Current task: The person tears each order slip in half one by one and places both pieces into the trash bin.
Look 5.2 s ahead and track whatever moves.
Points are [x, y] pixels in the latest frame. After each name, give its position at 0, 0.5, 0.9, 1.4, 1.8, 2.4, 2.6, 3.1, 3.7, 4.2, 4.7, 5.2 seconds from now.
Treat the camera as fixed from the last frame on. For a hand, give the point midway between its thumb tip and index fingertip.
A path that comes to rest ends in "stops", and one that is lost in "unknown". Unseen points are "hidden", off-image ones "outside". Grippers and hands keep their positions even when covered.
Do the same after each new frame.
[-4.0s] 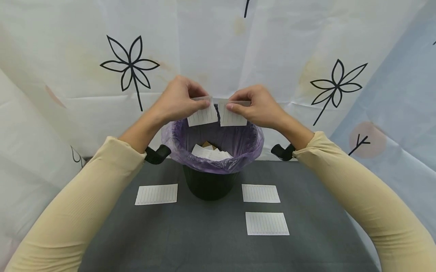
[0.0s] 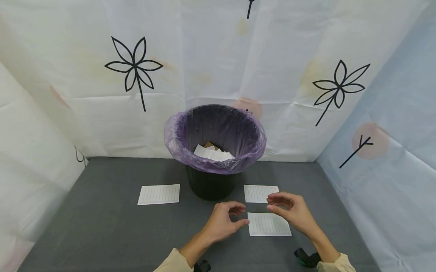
white lined order slip: [269, 224] [269, 224] [270, 225] [271, 227] [271, 226] [267, 221] [264, 221] [252, 216] [234, 212] [225, 210] [223, 210] [222, 208]
left hand: [247, 216] [252, 219] [254, 223] [254, 225] [254, 225] [257, 216] [256, 215] [246, 210] [226, 206] [218, 204] stops
right hand: [268, 204] [278, 210] [280, 215] [277, 220] [277, 221] [274, 216] [272, 216] [258, 210] [239, 206] [230, 205] [225, 205] [222, 205]

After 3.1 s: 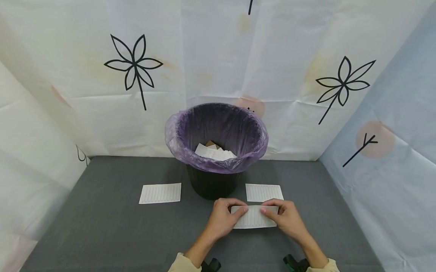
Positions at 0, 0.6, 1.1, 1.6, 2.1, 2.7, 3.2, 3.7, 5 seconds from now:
white lined order slip: [254, 217] [234, 214] [225, 211] [224, 211] [223, 210] [221, 214] [221, 215] [220, 212] [220, 206]
left hand: [247, 209] [228, 206] [220, 204] [220, 204] [222, 204] [220, 206] [221, 204] [220, 201] [215, 197]
right hand: [260, 210] [241, 206] [232, 204] [227, 205] [223, 205] [222, 207] [223, 206] [223, 203] [231, 200]

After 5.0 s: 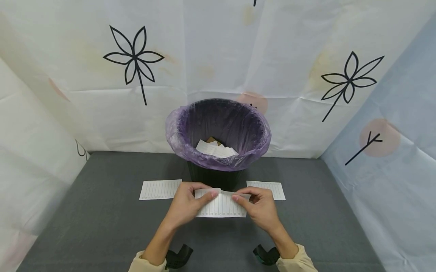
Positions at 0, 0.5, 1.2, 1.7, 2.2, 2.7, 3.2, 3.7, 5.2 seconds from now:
white lined order slip: [221, 204] [219, 200] [199, 195] [200, 194] [200, 175] [198, 145] [202, 122] [205, 106] hidden
torn half of white order slip: hidden hidden [242, 197] [246, 194] [255, 173] [260, 149] [257, 127] [251, 110] hidden
left hand: [217, 195] [214, 192] [203, 187] [208, 184] [210, 166] [209, 137] [213, 114] [215, 97] [211, 102]
right hand: [232, 198] [234, 197] [245, 193] [248, 188] [256, 169] [261, 143] [258, 121] [250, 103] [231, 105]

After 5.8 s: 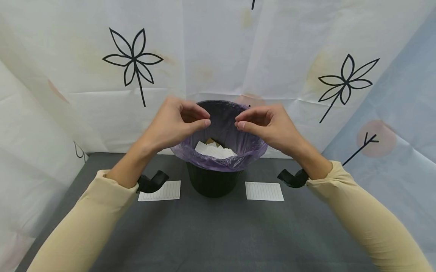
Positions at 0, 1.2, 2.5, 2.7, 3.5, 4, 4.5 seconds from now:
left hand: [208, 122] [217, 180] [200, 201] [188, 198] [148, 189] [149, 193] [151, 199]
right hand: [237, 124] [239, 184] [224, 208] [222, 211] [211, 217] [198, 216] [178, 204]

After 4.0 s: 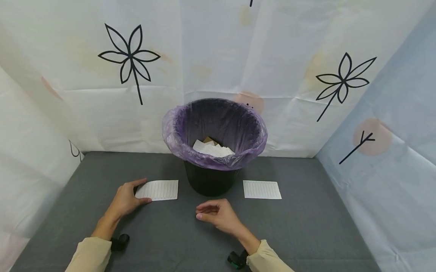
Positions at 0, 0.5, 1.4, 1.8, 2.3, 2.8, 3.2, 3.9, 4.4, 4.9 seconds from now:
white lined order slip: [157, 190] [159, 197] [163, 206] [165, 209] [175, 209] [188, 209] [200, 208] [214, 206] [219, 203] [220, 204]
left hand: [146, 192] [148, 198] [156, 203] [160, 198] [168, 204] [184, 205] [196, 202] [211, 199] [216, 197] [217, 197]
right hand: [195, 215] [176, 203] [169, 202] [171, 205] [180, 204] [195, 202] [206, 202] [219, 198] stops

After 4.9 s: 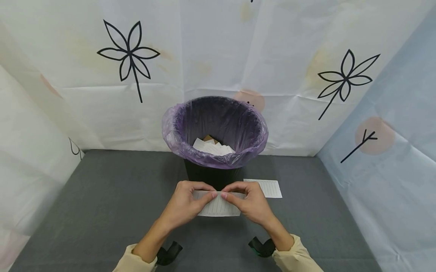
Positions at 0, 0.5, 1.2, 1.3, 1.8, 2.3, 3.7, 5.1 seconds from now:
white lined order slip: [219, 204] [218, 205] [216, 205] [217, 205] [217, 203] [216, 201] [214, 198] [189, 183]
left hand: [217, 196] [216, 195] [216, 193] [215, 192] [214, 193] [211, 192] [208, 186] [196, 171]
right hand: [220, 196] [220, 196] [220, 196] [220, 195] [223, 193] [226, 195] [228, 192] [250, 176]

